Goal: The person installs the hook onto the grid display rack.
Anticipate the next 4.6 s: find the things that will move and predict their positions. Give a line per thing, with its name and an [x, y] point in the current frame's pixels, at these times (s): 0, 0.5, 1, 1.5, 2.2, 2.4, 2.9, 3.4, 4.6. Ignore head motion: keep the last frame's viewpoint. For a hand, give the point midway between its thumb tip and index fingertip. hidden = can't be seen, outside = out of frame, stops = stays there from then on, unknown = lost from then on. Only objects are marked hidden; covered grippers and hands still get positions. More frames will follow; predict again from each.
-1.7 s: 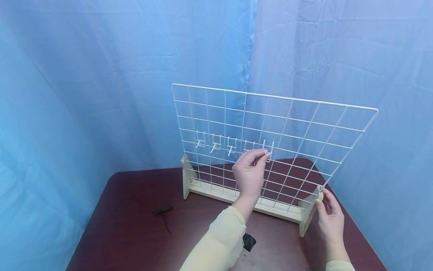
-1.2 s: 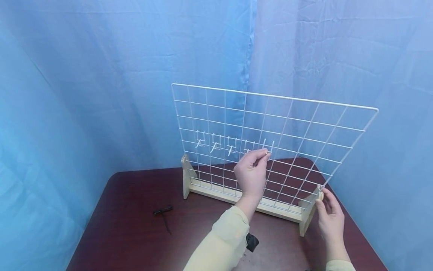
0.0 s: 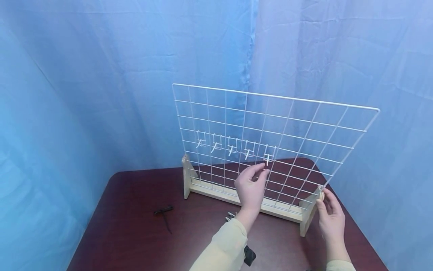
left hand: [269, 166] [264, 175] [252, 182] [243, 193] [239, 202] [239, 204] [240, 209] stops

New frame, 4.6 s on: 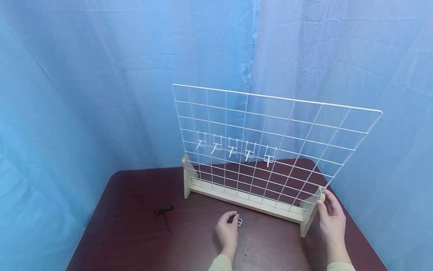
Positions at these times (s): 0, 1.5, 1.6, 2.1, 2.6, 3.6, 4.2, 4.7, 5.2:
white wire hook: [236, 220] [232, 199] [232, 197] [230, 183] [230, 171] [231, 166] [230, 169] stops
left hand: [240, 212] [234, 196] [233, 194] [232, 181] [232, 169] [233, 164] [232, 168] [232, 174] [227, 179]

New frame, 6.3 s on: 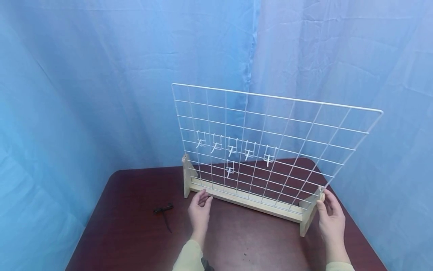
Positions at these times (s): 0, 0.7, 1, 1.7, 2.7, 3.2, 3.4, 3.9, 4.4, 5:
black wire hook: [164, 213] [164, 213] [164, 213] [164, 213] [164, 213] [164, 213] [165, 212] [172, 213] [176, 216] [178, 216]
left hand: [212, 192] [197, 199] [191, 202] [179, 210] [170, 218] [172, 220] [173, 221] [173, 222] [173, 223] [174, 218]

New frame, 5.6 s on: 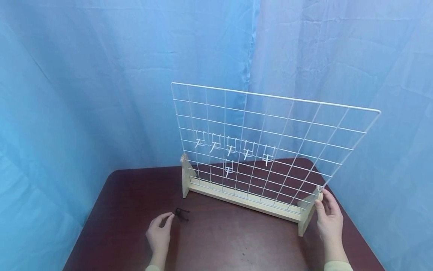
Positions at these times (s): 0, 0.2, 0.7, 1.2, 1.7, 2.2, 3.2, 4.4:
black wire hook: [180, 215] [182, 210] [191, 204] [202, 191] [208, 178] [211, 170] [214, 164] [213, 165]
left hand: [176, 213] [178, 211] [188, 204] [197, 192] [203, 182] [205, 172] [211, 168] [209, 182]

